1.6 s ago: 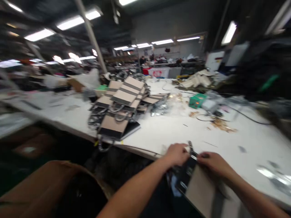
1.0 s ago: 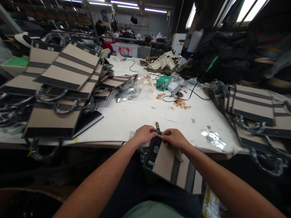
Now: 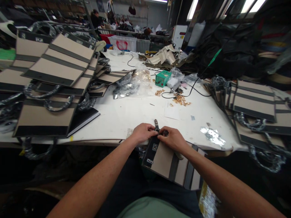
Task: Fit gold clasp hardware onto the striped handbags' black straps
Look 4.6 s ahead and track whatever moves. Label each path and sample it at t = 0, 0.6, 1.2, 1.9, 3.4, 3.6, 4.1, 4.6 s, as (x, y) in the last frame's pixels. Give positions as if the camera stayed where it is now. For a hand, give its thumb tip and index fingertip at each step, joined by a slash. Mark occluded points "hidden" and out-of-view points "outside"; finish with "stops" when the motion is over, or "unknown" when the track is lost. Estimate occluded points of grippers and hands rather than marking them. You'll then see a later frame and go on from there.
tape-wrapped hand tool: (179, 154) (179, 153) (179, 154) hidden (170, 129) (168, 128) (166, 124) (163, 127)
right hand: (160, 136)/(160, 134) (161, 135)/(160, 135) (161, 135)/(160, 135) (160, 136)/(159, 137) (183, 113)/(180, 123) (181, 115)/(178, 123) (162, 114)/(165, 123) (162, 118)/(165, 127)

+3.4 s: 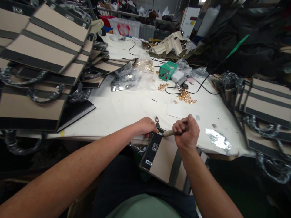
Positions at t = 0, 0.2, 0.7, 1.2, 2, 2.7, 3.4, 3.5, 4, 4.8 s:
striped beige and black handbag panel: (170, 162) (169, 161) (170, 163) (169, 163) (168, 162) (184, 180) outside outside outside (160, 169)
tape-wrapped hand tool: (174, 131) (172, 131) (172, 128) (167, 129) (166, 127) (200, 148) (284, 198) outside (263, 172) (204, 142)
left hand: (158, 132)/(154, 132) (158, 132)/(154, 132) (158, 132)/(155, 132) (158, 132)/(154, 133) (157, 132)/(153, 133) (161, 144)/(150, 144) (152, 137)/(154, 134) (131, 129)/(144, 125) unknown
right hand: (191, 115)/(187, 125) (189, 117)/(184, 125) (168, 115)/(170, 127) (166, 119)/(168, 129) (169, 115)/(172, 127) unknown

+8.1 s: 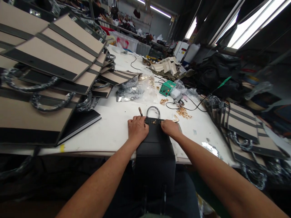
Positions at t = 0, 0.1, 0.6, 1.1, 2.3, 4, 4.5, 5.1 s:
striped beige and black handbag panel: (155, 156) (155, 156) (153, 157) (146, 155) (174, 126) (123, 75) stops
striped beige and black handbag panel: (242, 123) (242, 123) (242, 123) (242, 123) (242, 123) (242, 123) (265, 113) outside
left hand: (145, 125)/(146, 119) (145, 125)/(147, 119) (145, 124)/(147, 119) (145, 121)/(147, 118) (275, 207)/(262, 169) unknown
right hand: (162, 122)/(164, 126) (162, 121)/(164, 126) (161, 121)/(163, 128) (163, 126)/(162, 129) (206, 141)/(197, 127) (247, 134)/(253, 132) unknown

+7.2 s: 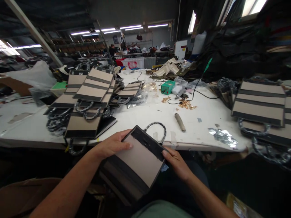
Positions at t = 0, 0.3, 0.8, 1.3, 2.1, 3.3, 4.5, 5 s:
striped beige and black handbag panel: (133, 165) (148, 156) (149, 153) (146, 151) (147, 148) (146, 152) (144, 154) (144, 154)
small silver metal plate: hidden hidden hidden hidden hidden (199, 119) (160, 131) (160, 133)
left hand: (133, 146)/(140, 134) (151, 141)/(157, 127) (156, 138)/(159, 129) (156, 140)/(159, 134) (159, 141)/(160, 132) stops
right hand: (162, 152)/(155, 151) (172, 156)/(170, 150) (180, 154)/(180, 156) (166, 138)/(162, 132) (165, 136)/(161, 129) (200, 118)/(201, 119) (161, 132)/(162, 133) (162, 132)/(162, 133)

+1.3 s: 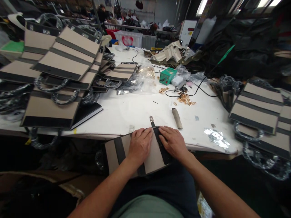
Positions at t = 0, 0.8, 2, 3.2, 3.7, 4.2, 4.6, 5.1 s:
small silver metal plate: hidden hidden (197, 118) (155, 129) (155, 131) (156, 131) stops
left hand: (150, 139)/(154, 133) (152, 140)/(154, 130) (154, 142)/(153, 130) (154, 142)/(153, 130) (154, 142)/(154, 130) (154, 133)/(156, 130) stops
right hand: (161, 137)/(157, 129) (160, 135)/(156, 127) (199, 118)/(199, 118) (157, 130)/(157, 131) (157, 130)/(157, 131) (158, 132)/(157, 132) (159, 132)/(157, 132) (160, 132)/(157, 129)

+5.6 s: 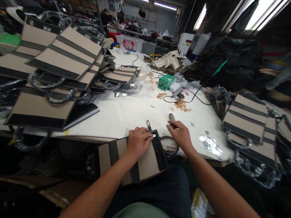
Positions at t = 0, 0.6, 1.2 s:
tape-wrapped hand tool: (173, 123) (175, 124) (161, 129)
right hand: (167, 126)/(167, 123) (177, 116)/(176, 116) (158, 120)/(159, 127)

